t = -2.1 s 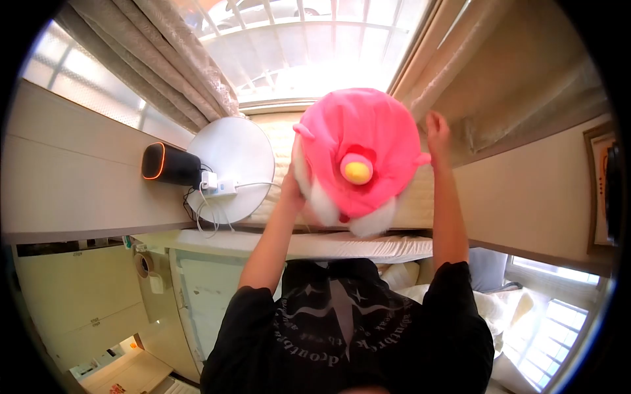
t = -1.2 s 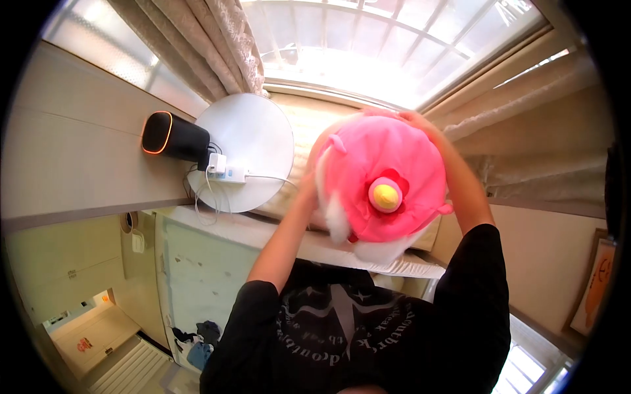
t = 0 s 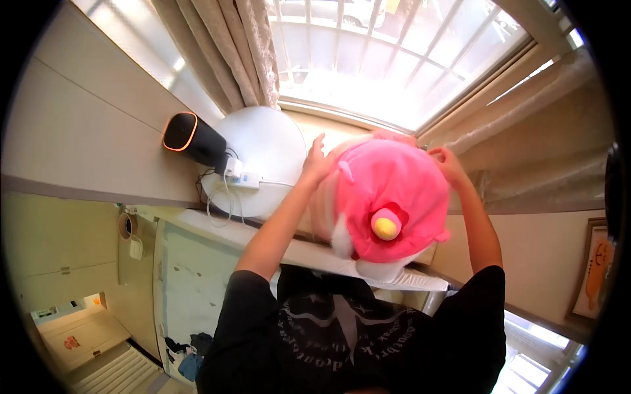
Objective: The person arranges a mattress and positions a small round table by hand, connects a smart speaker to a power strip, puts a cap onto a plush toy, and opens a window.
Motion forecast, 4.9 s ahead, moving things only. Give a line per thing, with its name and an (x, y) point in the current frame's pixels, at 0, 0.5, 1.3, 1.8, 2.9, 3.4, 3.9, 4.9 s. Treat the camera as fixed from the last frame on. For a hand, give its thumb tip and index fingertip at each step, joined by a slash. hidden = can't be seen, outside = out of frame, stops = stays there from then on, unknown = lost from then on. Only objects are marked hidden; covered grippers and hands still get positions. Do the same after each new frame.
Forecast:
sliding window pane: (375, 61) (375, 61) (375, 61) (375, 61) (393, 40) (411, 54) (436, 70) (432, 75)
beige curtain: (527, 143) (527, 143) (527, 143) (527, 143) (555, 135) (555, 146) (553, 161) (541, 174)
left hand: (335, 150)/(322, 136) outside outside outside outside outside outside outside
right hand: (426, 161)/(428, 155) (514, 68)/(532, 67) (527, 54)/(539, 61) (527, 54)/(537, 59) (487, 97)/(488, 95) (518, 122)/(518, 122) (522, 133)/(529, 138) (511, 106)/(510, 105)

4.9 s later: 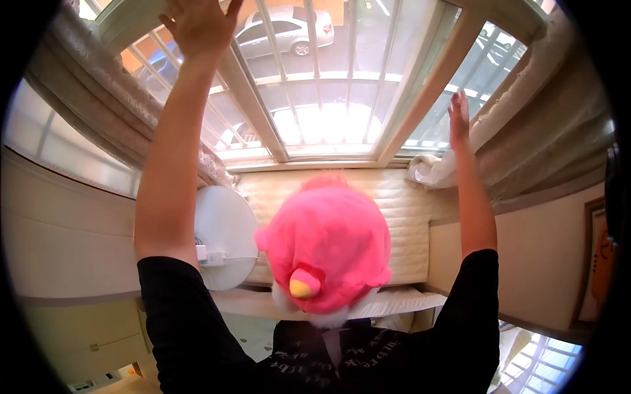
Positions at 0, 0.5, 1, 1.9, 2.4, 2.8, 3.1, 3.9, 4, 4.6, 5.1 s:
pink plush toy with cap: (325, 248) (325, 248) (325, 248) (326, 255) (329, 256) (337, 229) (337, 225) (337, 227) (336, 221) (324, 231) (335, 237)
left hand: outside outside outside (259, 227)/(270, 223) (275, 265)/(288, 263) (298, 229)/(307, 221) (302, 229)/(304, 215) (292, 239)/(301, 224) (292, 230)/(297, 218) (267, 248)/(279, 248) (273, 216)/(282, 223)
right hand: (456, 96)/(458, 91) (461, 71)/(472, 78) (444, 66)/(444, 68) (390, 242)/(391, 233) (367, 288)/(374, 277) (382, 240)/(379, 236) (388, 235)/(379, 226) (397, 221)/(394, 210) (397, 221)/(396, 209) (393, 219)/(387, 218) (388, 200)/(371, 198)

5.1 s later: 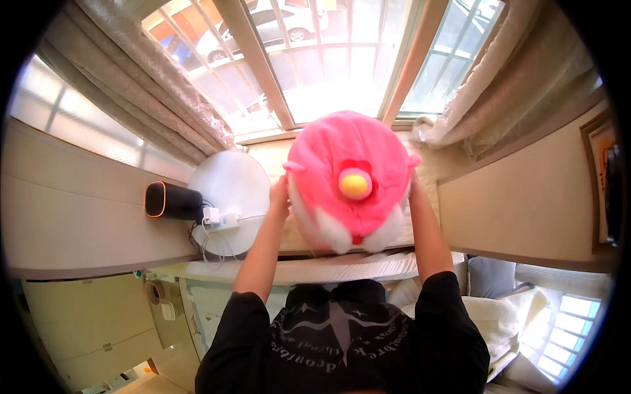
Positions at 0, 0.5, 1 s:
pink plush toy with cap: (349, 182) (343, 194) (348, 195)
right hand: (397, 146)/(380, 146) (376, 139)/(370, 143) (379, 157)/(377, 158)

